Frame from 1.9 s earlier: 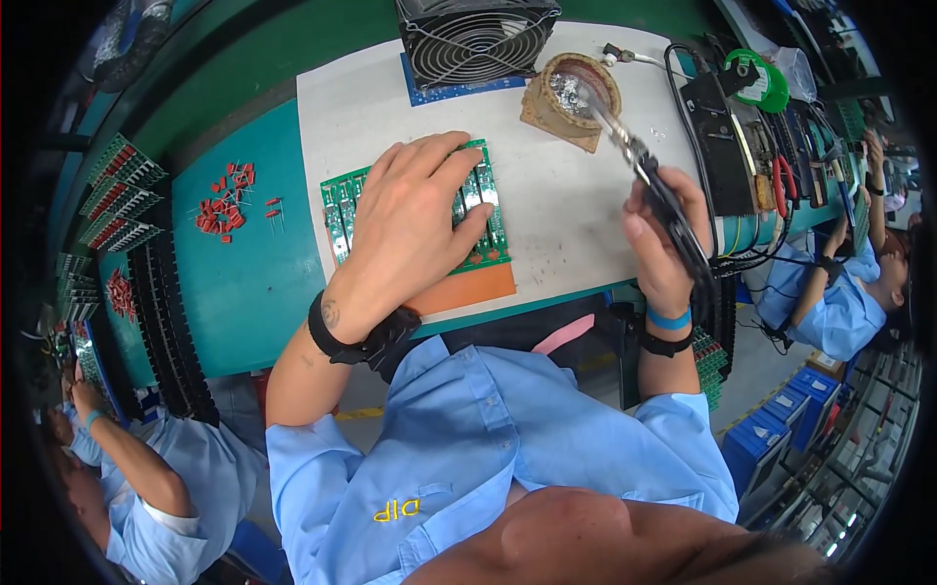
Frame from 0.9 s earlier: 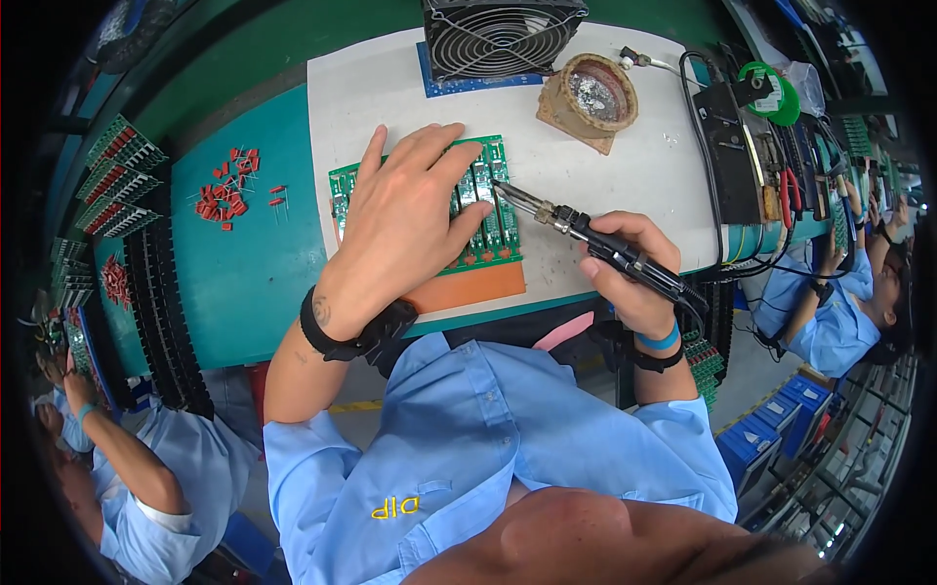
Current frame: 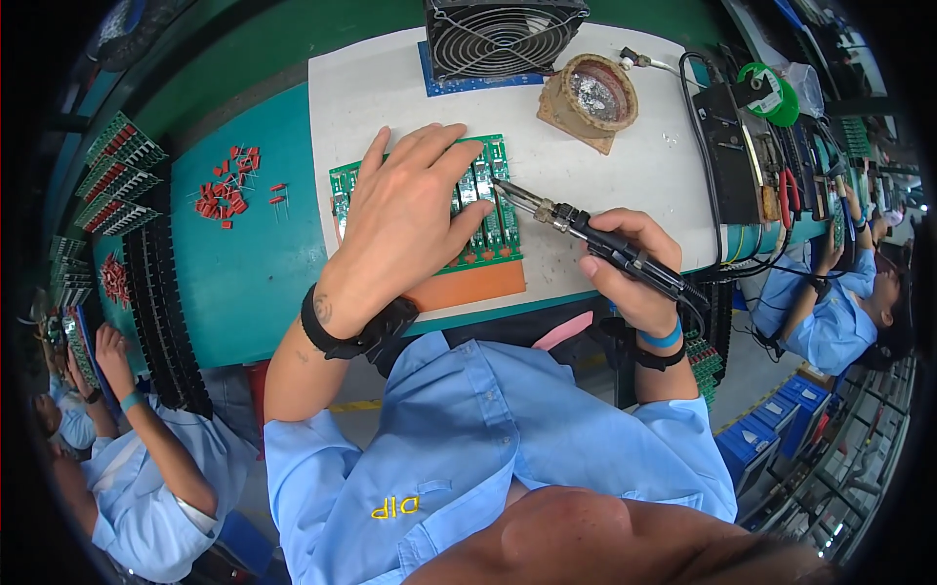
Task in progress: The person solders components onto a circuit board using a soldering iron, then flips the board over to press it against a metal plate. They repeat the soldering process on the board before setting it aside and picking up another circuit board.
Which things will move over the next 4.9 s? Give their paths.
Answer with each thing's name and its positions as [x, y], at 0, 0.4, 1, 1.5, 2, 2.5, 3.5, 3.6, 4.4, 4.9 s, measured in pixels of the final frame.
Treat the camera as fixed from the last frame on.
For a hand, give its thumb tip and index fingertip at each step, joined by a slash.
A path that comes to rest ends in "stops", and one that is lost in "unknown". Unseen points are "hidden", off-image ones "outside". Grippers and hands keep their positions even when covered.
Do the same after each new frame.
black soldering iron: [597, 238] [598, 238] [611, 250] [584, 241] [582, 242] [589, 248] [564, 241] [564, 243] [560, 248] [551, 242]
right hand: [582, 263]/[591, 218] [581, 264]/[591, 219] [595, 277]/[614, 231] [568, 268]/[578, 226] [565, 272]/[575, 225] [572, 276]/[584, 228] [551, 271]/[558, 227] [552, 272]/[558, 226] [547, 282]/[558, 237] [538, 272]/[544, 227]

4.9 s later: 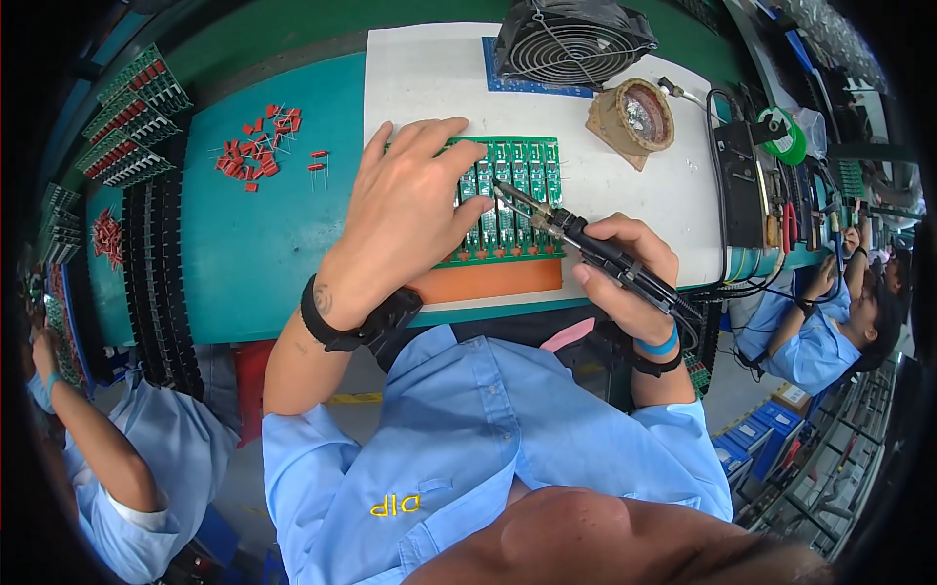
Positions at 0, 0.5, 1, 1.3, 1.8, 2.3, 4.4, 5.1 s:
black soldering iron: [590, 244] [601, 247] [580, 240] [576, 238] [578, 240] [572, 242] [549, 238] [668, 199]
right hand: [575, 272]/[585, 229] [584, 278]/[595, 235] [565, 268]/[575, 226] [562, 266]/[571, 222] [565, 270]/[574, 226] [558, 272]/[569, 229] [532, 267]/[541, 220] [642, 216]/[671, 192]

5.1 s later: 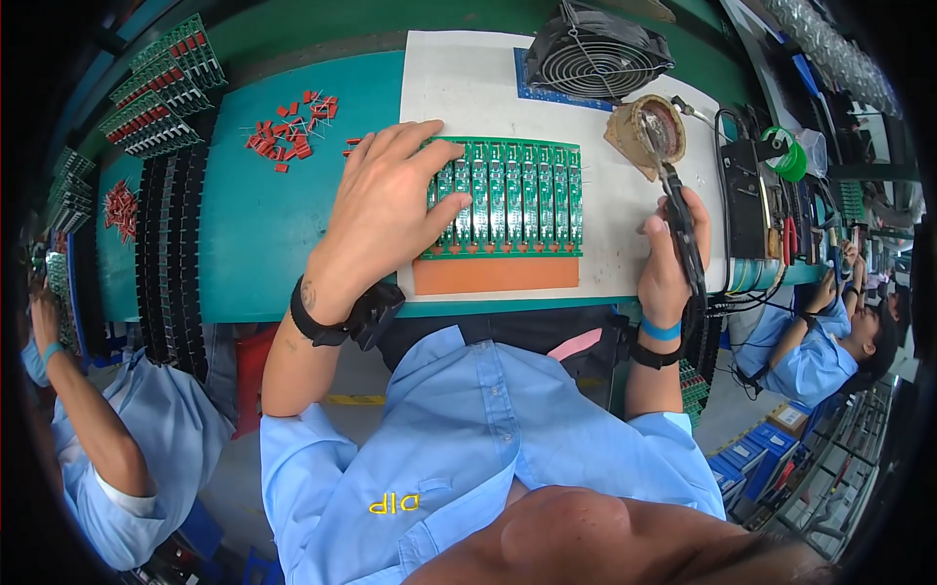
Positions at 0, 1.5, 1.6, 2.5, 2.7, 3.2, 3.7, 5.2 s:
black soldering iron: [678, 208] [556, 240] [563, 243] [541, 239] [541, 239] [612, 239] [677, 216] [681, 216]
right hand: [653, 223]/[680, 202] [542, 267]/[550, 226] [547, 271]/[556, 229] [529, 265]/[533, 225] [529, 264]/[533, 225] [596, 264]/[619, 220] [648, 229]/[681, 200] [664, 232]/[687, 206]

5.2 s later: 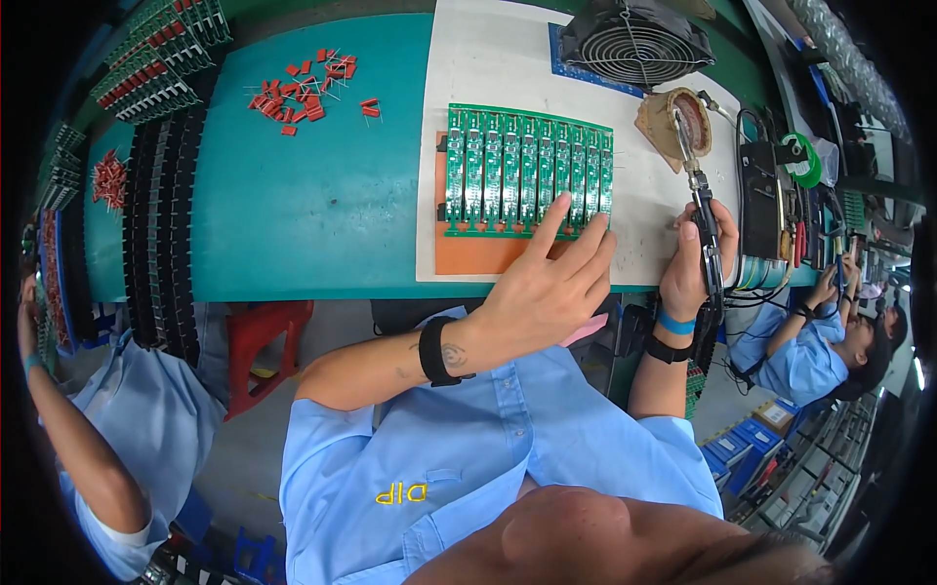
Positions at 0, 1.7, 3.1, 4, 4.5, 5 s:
black soldering iron: [703, 209] [603, 232] [682, 222] [658, 268] [653, 264] [651, 263]
green circuit board panel: [529, 171] [529, 174] [534, 174] [524, 150] [517, 150] [515, 150]
orange backing plate: [495, 256] [549, 242] [518, 261] [518, 212] [504, 204] [501, 206]
left hand: [586, 285]/[593, 263] [532, 273]/[524, 217] [564, 304]/[573, 261] [544, 200]/[591, 160] [539, 198]/[586, 175] [539, 198]/[586, 175]
right hand: [686, 223]/[708, 200] [591, 266]/[608, 222] [652, 216]/[686, 186] [642, 292]/[656, 255] [639, 286]/[649, 247] [637, 286]/[647, 246]

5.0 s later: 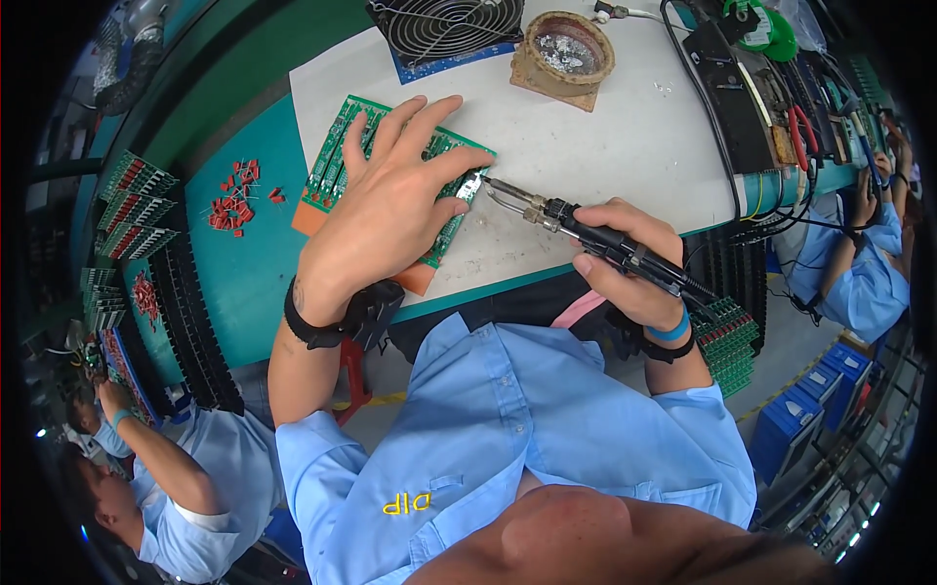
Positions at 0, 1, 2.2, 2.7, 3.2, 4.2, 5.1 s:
black soldering iron: [590, 231] [634, 144] [545, 288] [553, 286] [548, 269] [628, 217] [568, 250]
orange backing plate: [363, 249] [321, 200] hidden [333, 169] [334, 168] [333, 167] [334, 185]
left hand: [446, 206]/[480, 165] [405, 266]/[403, 229] unknown
right hand: [582, 262]/[577, 214] [606, 174]/[628, 117] [536, 317]/[530, 271] [545, 318]/[541, 267] [537, 302]/[536, 253] [593, 227]/[608, 173] [554, 286]/[561, 231]

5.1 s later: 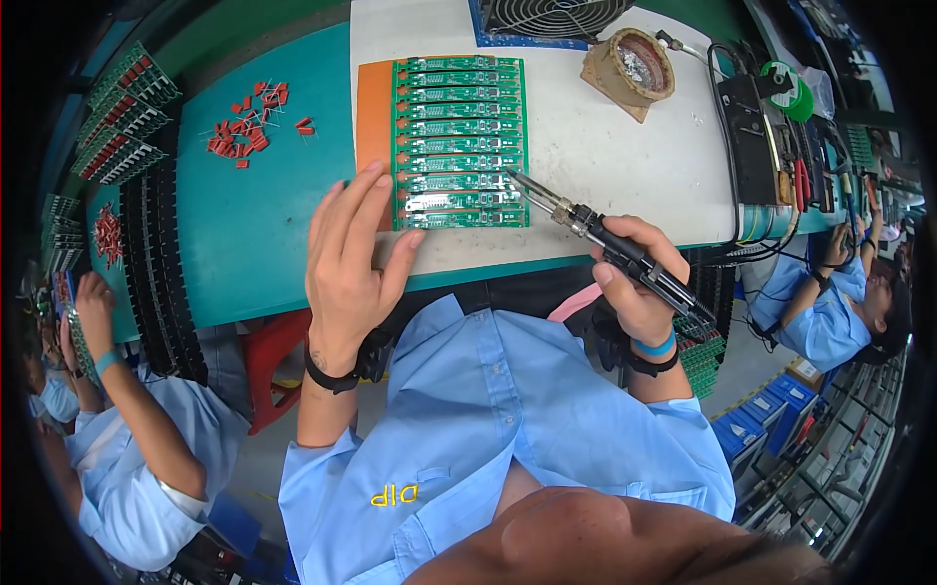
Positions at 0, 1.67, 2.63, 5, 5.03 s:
black soldering iron: [609, 240] [604, 217] [604, 199] [603, 182] [604, 182]
right hand: [591, 271]/[604, 221] [588, 245]/[597, 198] [586, 227]/[595, 178] [587, 208]/[594, 162] [587, 208]/[594, 162]

